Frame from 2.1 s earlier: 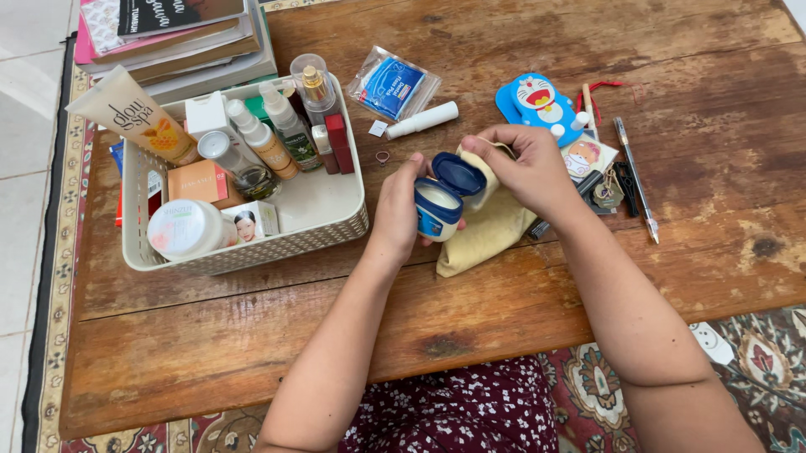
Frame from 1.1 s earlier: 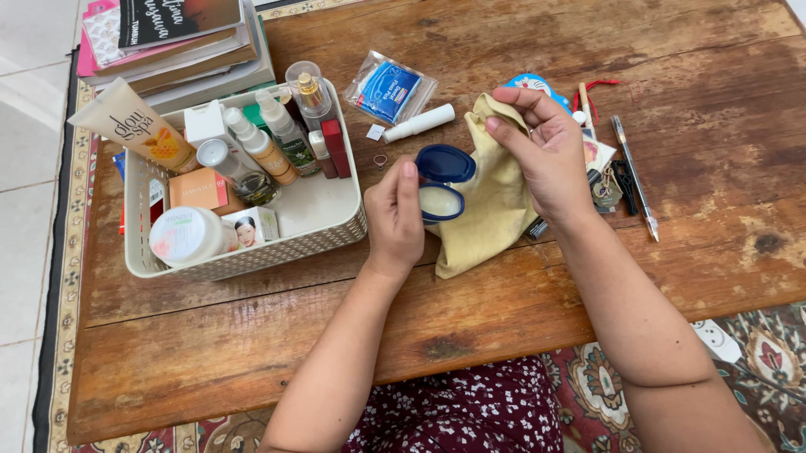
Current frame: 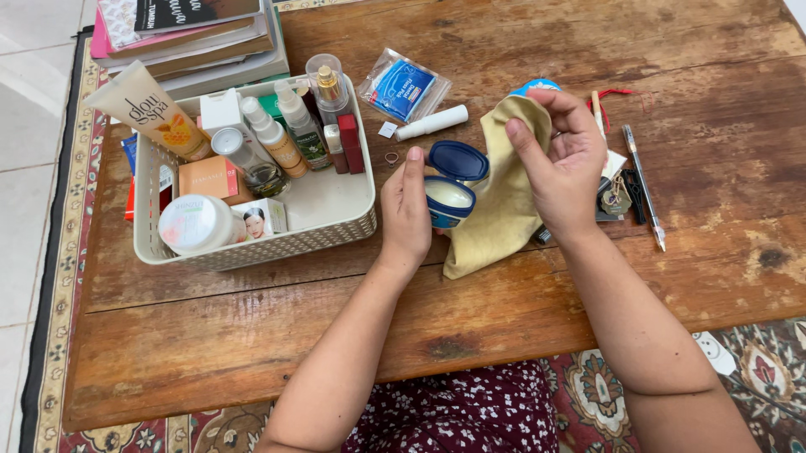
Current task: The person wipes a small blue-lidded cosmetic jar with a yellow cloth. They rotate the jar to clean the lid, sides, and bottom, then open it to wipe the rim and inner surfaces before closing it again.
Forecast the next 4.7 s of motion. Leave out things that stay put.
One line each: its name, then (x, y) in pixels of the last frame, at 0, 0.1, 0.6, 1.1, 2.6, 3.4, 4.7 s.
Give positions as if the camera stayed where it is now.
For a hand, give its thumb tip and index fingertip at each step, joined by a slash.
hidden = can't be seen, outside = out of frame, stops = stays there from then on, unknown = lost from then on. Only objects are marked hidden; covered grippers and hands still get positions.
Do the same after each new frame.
small blue-lidded Vaseline jar: (448, 198) (449, 200) (439, 202) (454, 208) (448, 195) (448, 200) (444, 214)
yellow cloth: (501, 199) (500, 201) (475, 221) (488, 227) (519, 162) (488, 220) (502, 203)
left hand: (411, 153)/(444, 175) (413, 153)/(449, 174) (403, 151)/(440, 164) (433, 162)/(452, 179) (410, 148)/(448, 158) (402, 144)/(465, 161) (405, 154)/(467, 188)
right hand: (517, 128)/(532, 101) (515, 127)/(526, 110) (478, 202)/(438, 161) (489, 208)/(498, 186) (586, 94)/(581, 78) (497, 139)/(488, 129) (520, 116)/(513, 96)

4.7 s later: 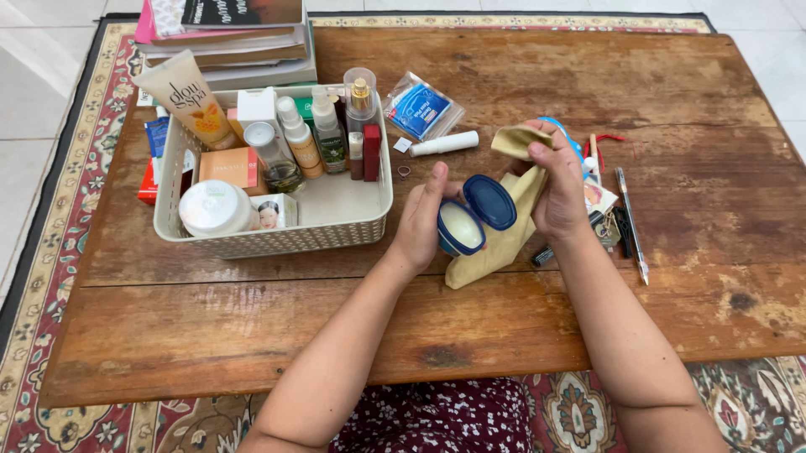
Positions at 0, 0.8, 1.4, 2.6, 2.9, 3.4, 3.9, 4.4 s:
small blue-lidded Vaseline jar: (462, 226) (477, 198) (456, 192) (466, 182) (459, 187) (462, 199) (466, 180) (469, 188)
yellow cloth: (510, 224) (505, 224) (505, 218) (513, 205) (516, 205) (498, 230) (501, 231) (495, 240)
left hand: (435, 166)/(484, 205) (478, 204)/(475, 163) (415, 160)/(463, 168) (442, 154)/(473, 157) (417, 147)/(468, 167) (428, 157)/(466, 176) (474, 183)/(465, 165) (464, 171)/(466, 171)
right hand: (536, 148)/(530, 130) (514, 184)/(512, 168) (536, 155)/(524, 144) (562, 137)/(534, 126) (565, 130)/(545, 120) (495, 172)/(498, 159) (511, 164)/(510, 143) (486, 201)/(485, 171)

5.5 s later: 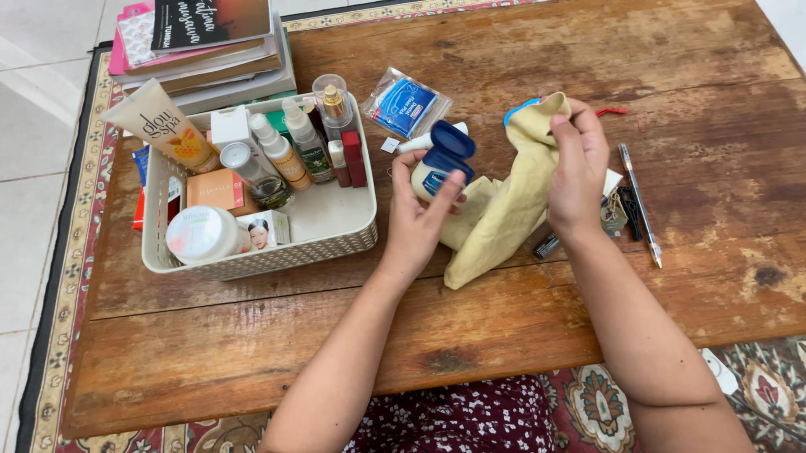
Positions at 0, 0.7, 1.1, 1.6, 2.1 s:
yellow cloth: (510, 205) (477, 217) (486, 212) (456, 245) (466, 217)
left hand: (454, 175)/(435, 159) (453, 200)/(410, 155) (451, 200)/(418, 156) (459, 200)/(415, 149) (454, 190)/(415, 156)
right hand: (560, 115)/(545, 107) (485, 174)/(482, 163) (498, 146)/(490, 123) (446, 210)/(441, 184) (446, 196)/(460, 190)

